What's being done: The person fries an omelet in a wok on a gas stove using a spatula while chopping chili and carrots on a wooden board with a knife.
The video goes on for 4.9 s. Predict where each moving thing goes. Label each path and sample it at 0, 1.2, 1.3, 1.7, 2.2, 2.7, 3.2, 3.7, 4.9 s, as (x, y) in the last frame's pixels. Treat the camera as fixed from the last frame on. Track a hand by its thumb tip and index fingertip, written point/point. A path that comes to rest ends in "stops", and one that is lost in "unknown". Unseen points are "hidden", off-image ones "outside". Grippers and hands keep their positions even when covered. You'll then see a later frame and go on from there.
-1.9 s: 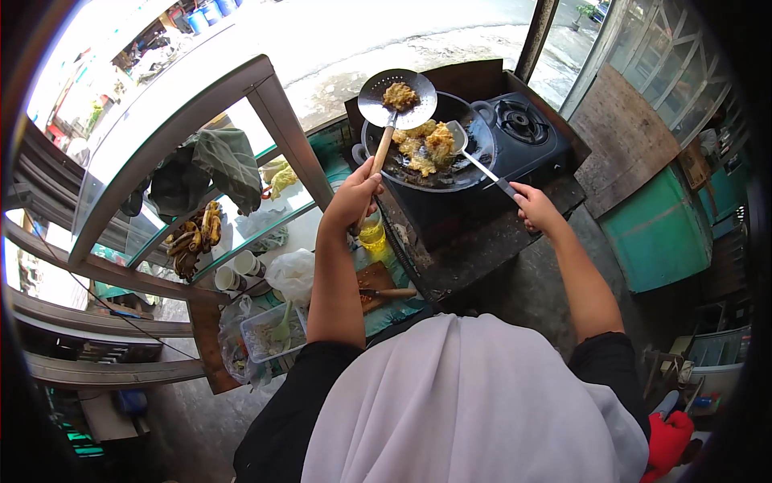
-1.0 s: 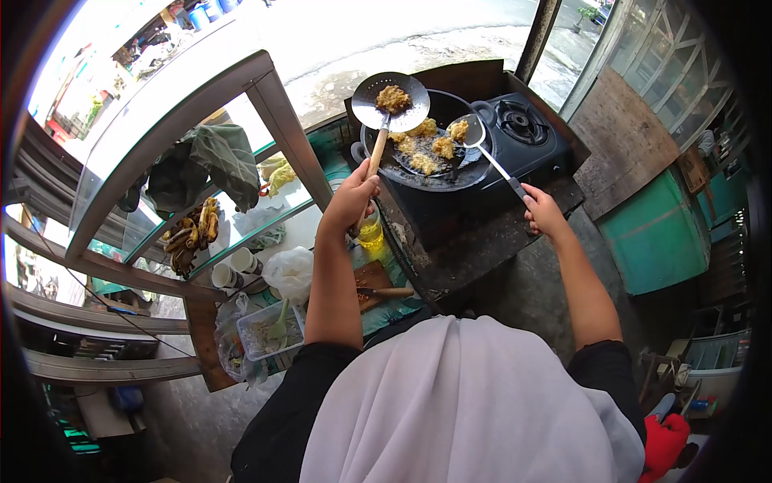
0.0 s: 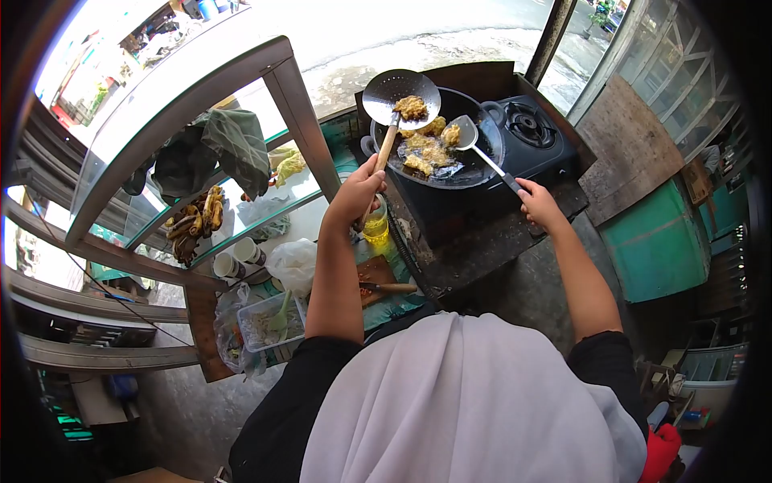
perforated metal skimmer with wooden handle: (396, 117) (398, 114) (399, 114) (400, 116) (398, 115) (400, 118) (395, 124) (417, 136) (402, 130)
metal spatula with black handle: (482, 155) (495, 135) (497, 136) (473, 165) (487, 168) (474, 165) (494, 154) (490, 128) (473, 175)
golden-brown fritter: (410, 107) (412, 104) (412, 105) (414, 106) (413, 106) (416, 108) (410, 115) (432, 133) (419, 120)
left hand: (383, 173)/(378, 156) (384, 168)/(381, 151) (384, 170)/(381, 153) (386, 171)/(383, 155) (385, 171)/(380, 154) (387, 173)/(383, 156) (385, 178)/(381, 159) (400, 184)/(399, 169) (387, 180)/(383, 161)
right hand: (521, 195)/(519, 184) (535, 196)/(530, 173) (534, 195)/(531, 173) (513, 196)/(505, 188) (534, 188)/(527, 179) (504, 188)/(501, 179) (533, 199)/(530, 183) (539, 196)/(536, 169) (525, 194)/(515, 188)

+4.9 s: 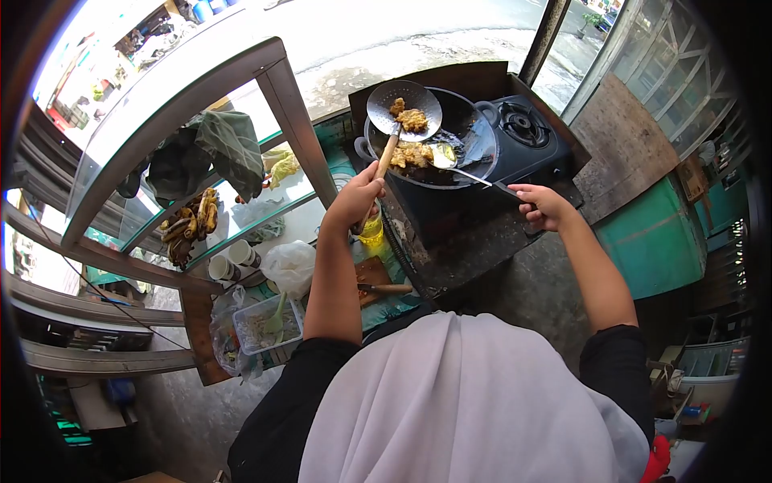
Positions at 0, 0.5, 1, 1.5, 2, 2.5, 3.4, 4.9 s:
perforated metal skimmer with wooden handle: (396, 130) (410, 139) (414, 145) (405, 139) (394, 129) (383, 126) (398, 122) (407, 127)
metal spatula with black handle: (467, 175) (492, 137) (488, 130) (496, 124) (443, 165) (458, 133) (440, 163) (475, 137)
golden-brown fritter: (413, 121) (425, 132) (431, 139) (420, 134) (409, 124) (399, 117) (414, 114) (419, 116)
cluster of yellow fritters: (411, 155) (411, 155) (411, 155) (411, 155) (406, 162) (422, 150) (436, 149) (449, 151)
left hand: (381, 181)/(376, 162) (394, 184)/(390, 168) (396, 188)/(395, 173) (388, 184)/(387, 170) (378, 176)/(377, 162) (372, 176)/(368, 159) (384, 175)/(380, 158) (412, 187)/(396, 172)
right hand: (519, 194)/(510, 188) (543, 182)/(535, 167) (533, 191)/(530, 167) (528, 204)/(529, 185) (488, 217)/(483, 198) (505, 190)/(495, 167) (500, 220)/(483, 203) (518, 175)/(507, 159)

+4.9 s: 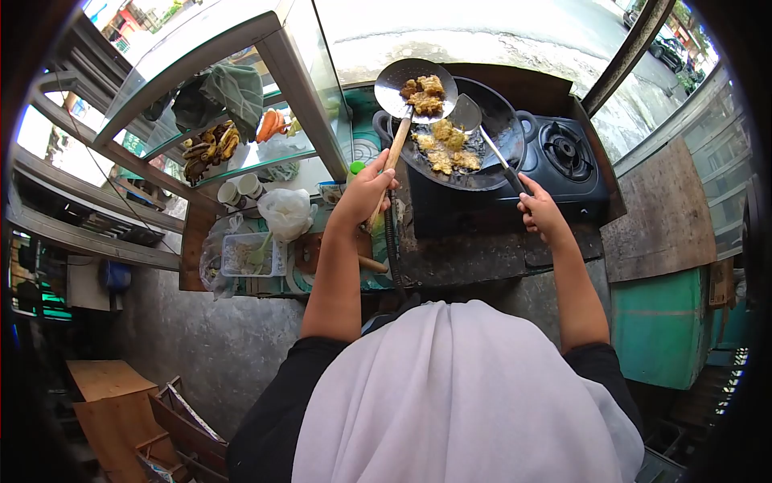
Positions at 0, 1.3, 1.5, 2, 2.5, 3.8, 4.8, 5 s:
metal spatula with black handle: (490, 142) (479, 151) (478, 156) (483, 153) (499, 161) (479, 181) (465, 171) (461, 176)
cluster of yellow fritters: (446, 147) (462, 140) (459, 141) (447, 142) stops
left hand: (392, 171)/(388, 153) (396, 166)/(396, 147) (392, 166)/(392, 148) (393, 167)/(393, 146) (398, 158)/(398, 140) (374, 164)/(382, 149) (369, 161)/(380, 144) (371, 158)/(380, 142)
right hand: (522, 196)/(519, 176) (504, 231)/(508, 203) (500, 231)/(505, 202) (501, 234)/(510, 209) (489, 246)/(495, 233) (470, 250)/(472, 246) (491, 235)/(498, 223) (486, 250)/(489, 240)

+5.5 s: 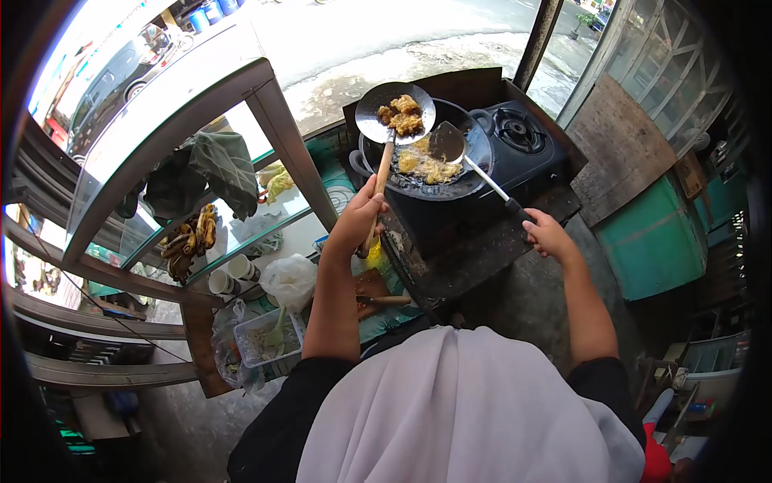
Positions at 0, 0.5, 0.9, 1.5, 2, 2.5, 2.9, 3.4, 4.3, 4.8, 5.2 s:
metal spatula with black handle: (476, 169) (456, 188) (449, 184) (492, 131) (496, 146) (482, 162) (482, 156) (471, 184) (471, 165) (479, 162) (477, 168)
right hand: (524, 225)/(520, 215) (500, 233)/(496, 227) (489, 231)/(486, 224) (519, 192)/(525, 175) (517, 199)/(522, 183) (509, 208)/(511, 195) (518, 199)/(515, 187) (516, 198)/(506, 192) (517, 208)/(511, 188) (522, 207)/(517, 185) (512, 197)/(508, 179)

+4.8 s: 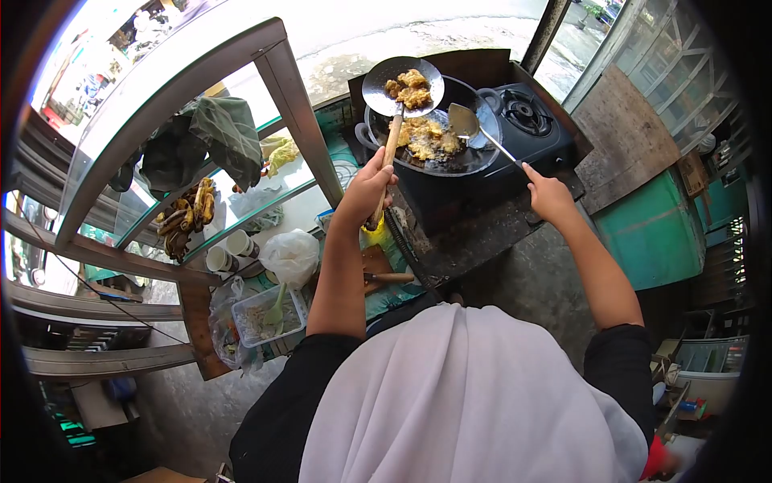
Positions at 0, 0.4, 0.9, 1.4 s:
metal spatula with black handle: (490, 139) (486, 145) (480, 161) (478, 143)

